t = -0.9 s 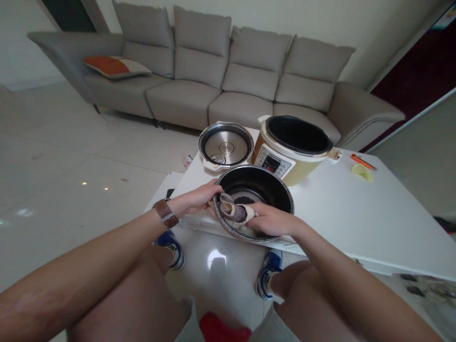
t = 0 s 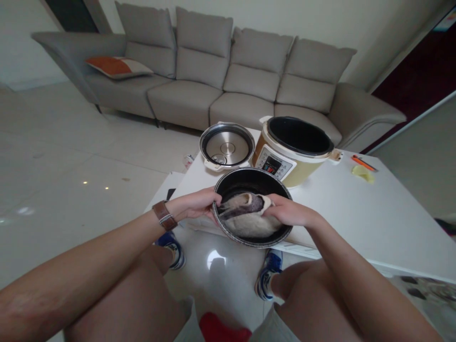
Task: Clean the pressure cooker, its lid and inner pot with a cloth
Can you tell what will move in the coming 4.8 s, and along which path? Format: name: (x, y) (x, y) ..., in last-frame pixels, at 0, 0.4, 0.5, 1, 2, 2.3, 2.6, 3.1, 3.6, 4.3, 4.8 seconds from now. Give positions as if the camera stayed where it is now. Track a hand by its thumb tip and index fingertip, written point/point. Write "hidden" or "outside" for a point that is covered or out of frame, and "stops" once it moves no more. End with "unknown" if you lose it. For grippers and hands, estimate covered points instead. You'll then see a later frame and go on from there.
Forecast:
gold inner pot with black interior: (253, 205) (253, 210) (254, 207) (257, 205) (253, 201) (253, 199) (253, 198) (261, 228) stops
beige patterned cloth: (247, 214) (261, 188) (252, 189) (250, 203) (239, 195) (241, 209) (256, 195) (274, 182) (257, 183) (252, 171) (253, 186)
left hand: (220, 208)/(227, 202) (220, 214)/(231, 195) (222, 212)/(232, 193) (224, 211)/(235, 186) (223, 208)/(230, 190) (223, 207)/(230, 188) (226, 206)/(232, 188) (218, 176)/(217, 167) (218, 159)/(242, 169) (211, 149)/(231, 154) (224, 157)/(241, 163)
right hand: (262, 216)/(252, 216) (270, 191)/(260, 186) (261, 199)/(251, 192) (268, 203)/(252, 199) (260, 203)/(242, 194) (257, 219)/(244, 220) (272, 193)/(265, 189) (295, 173)/(281, 160) (280, 171)/(274, 164) (286, 167)/(272, 162) (278, 172)/(272, 167)

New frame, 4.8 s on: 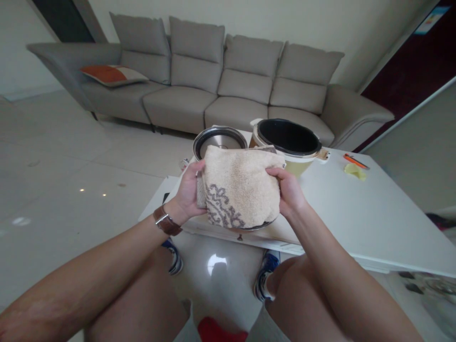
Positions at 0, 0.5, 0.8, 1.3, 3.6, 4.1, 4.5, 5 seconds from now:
gold inner pot with black interior: (253, 228) (253, 228) (253, 228) (250, 198) (244, 201) stops
beige patterned cloth: (241, 186) (227, 178) (213, 167) (221, 181) (261, 225) (259, 229) (257, 225) (259, 228)
left hand: (211, 159)/(230, 164) (213, 167)/(223, 165) (202, 159)/(212, 156) (218, 169)/(226, 168) (246, 234)/(244, 237) (247, 238)/(245, 242) (244, 230)/(242, 234) (243, 232)/(242, 237)
right hand: (264, 171)/(260, 168) (269, 168)/(270, 163) (275, 177)/(276, 175) (273, 188)/(279, 192) (274, 194)/(269, 189) (274, 194)/(274, 193) (269, 183)/(267, 183) (270, 187)/(267, 184)

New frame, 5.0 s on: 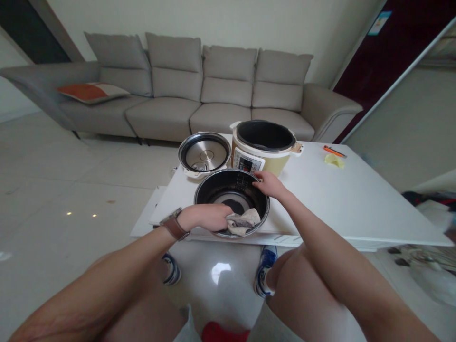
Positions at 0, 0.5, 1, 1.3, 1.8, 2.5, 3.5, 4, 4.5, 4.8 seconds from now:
gold inner pot with black interior: (232, 200) (234, 202) (235, 201) (235, 201) (236, 200) (237, 202) (236, 202) (236, 202) (236, 203) (236, 213)
beige patterned cloth: (244, 222) (244, 225) (245, 224) (246, 222) (250, 220) (247, 224) (245, 220) (242, 221) (240, 225) (237, 193)
left hand: (229, 228)/(228, 233) (231, 230)/(230, 235) (231, 229)/(229, 233) (230, 228)/(229, 233) (233, 226)/(236, 232) (230, 226)/(230, 233) (227, 220)/(231, 225) (223, 219)/(225, 225) (222, 224)/(224, 229) (224, 194)/(235, 193)
right hand: (254, 184)/(251, 182) (259, 188)/(258, 188) (257, 184)/(260, 184) (255, 181)/(256, 182) (259, 184)/(257, 183) (255, 183)/(253, 179) (252, 181)/(252, 178) (251, 180)/(251, 177) (249, 180)/(248, 177) (249, 180)/(247, 177)

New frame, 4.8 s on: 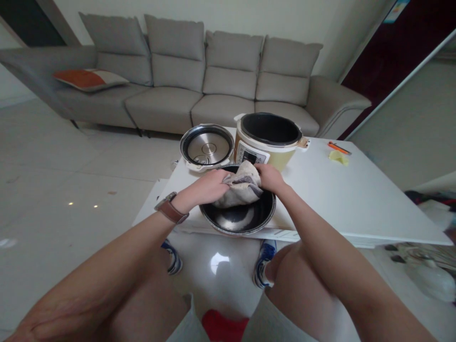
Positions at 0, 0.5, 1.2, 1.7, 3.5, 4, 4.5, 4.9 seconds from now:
gold inner pot with black interior: (238, 207) (238, 198) (236, 199) (236, 199) (239, 197) stops
beige patterned cloth: (240, 187) (243, 212) (242, 219) (240, 221) (247, 216) (241, 218) (241, 221) (247, 220)
left hand: (227, 188)/(238, 188) (227, 205)/(230, 211) (227, 214)/(228, 220) (224, 218)/(227, 225) (229, 214)/(232, 222) (223, 211)/(226, 218) (224, 217)/(225, 224) (228, 215)/(231, 223)
right hand: (252, 175)/(250, 172) (251, 175)/(250, 173) (253, 176)/(252, 178) (251, 175)/(249, 173) (252, 172)/(251, 170) (251, 173)/(251, 171) (261, 184)/(256, 180) (255, 175)/(252, 170)

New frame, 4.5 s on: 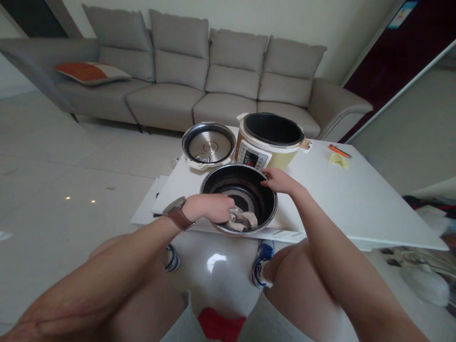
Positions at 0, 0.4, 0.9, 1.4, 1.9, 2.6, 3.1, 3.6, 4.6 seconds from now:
gold inner pot with black interior: (239, 198) (241, 197) (241, 197) (239, 197) (238, 202) (231, 185) (238, 192) (248, 184) (254, 184)
beige patterned cloth: (242, 220) (248, 219) (241, 216) (239, 216) (224, 160) (171, 139) (224, 159) (227, 161) (228, 164)
left hand: (225, 216)/(226, 222) (229, 214)/(232, 221) (222, 210)/(226, 217) (223, 209)/(228, 215) (204, 157)/(211, 144) (170, 144)/(161, 135) (210, 181)/(230, 160) (216, 179)/(223, 156) (223, 188)/(230, 164)
right hand: (263, 184)/(258, 180) (256, 175)/(254, 170) (256, 173)/(254, 169) (252, 233)/(259, 224) (247, 209)/(253, 215) (251, 159)/(256, 169) (251, 158)/(255, 167) (265, 161)/(268, 172) (268, 156)/(269, 166)

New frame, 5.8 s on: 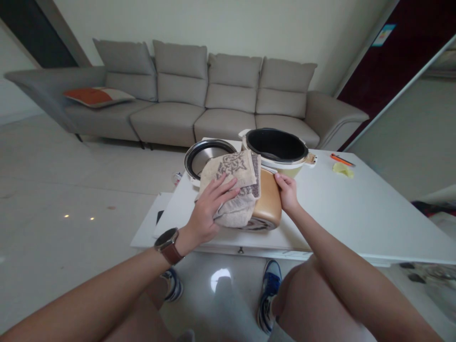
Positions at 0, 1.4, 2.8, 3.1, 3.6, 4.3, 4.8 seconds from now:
left hand: (234, 217)/(241, 190) (231, 208)/(235, 183) (228, 206)/(229, 181) (228, 206)/(232, 182) (238, 208)/(245, 185) (232, 204)/(233, 179) (234, 205)/(237, 180)
right hand: (275, 173)/(277, 187) (277, 172)/(281, 189) (279, 175)/(283, 192) (275, 174)/(282, 188) (275, 171)/(281, 188) (281, 174)/(286, 190) (278, 172)/(281, 185)

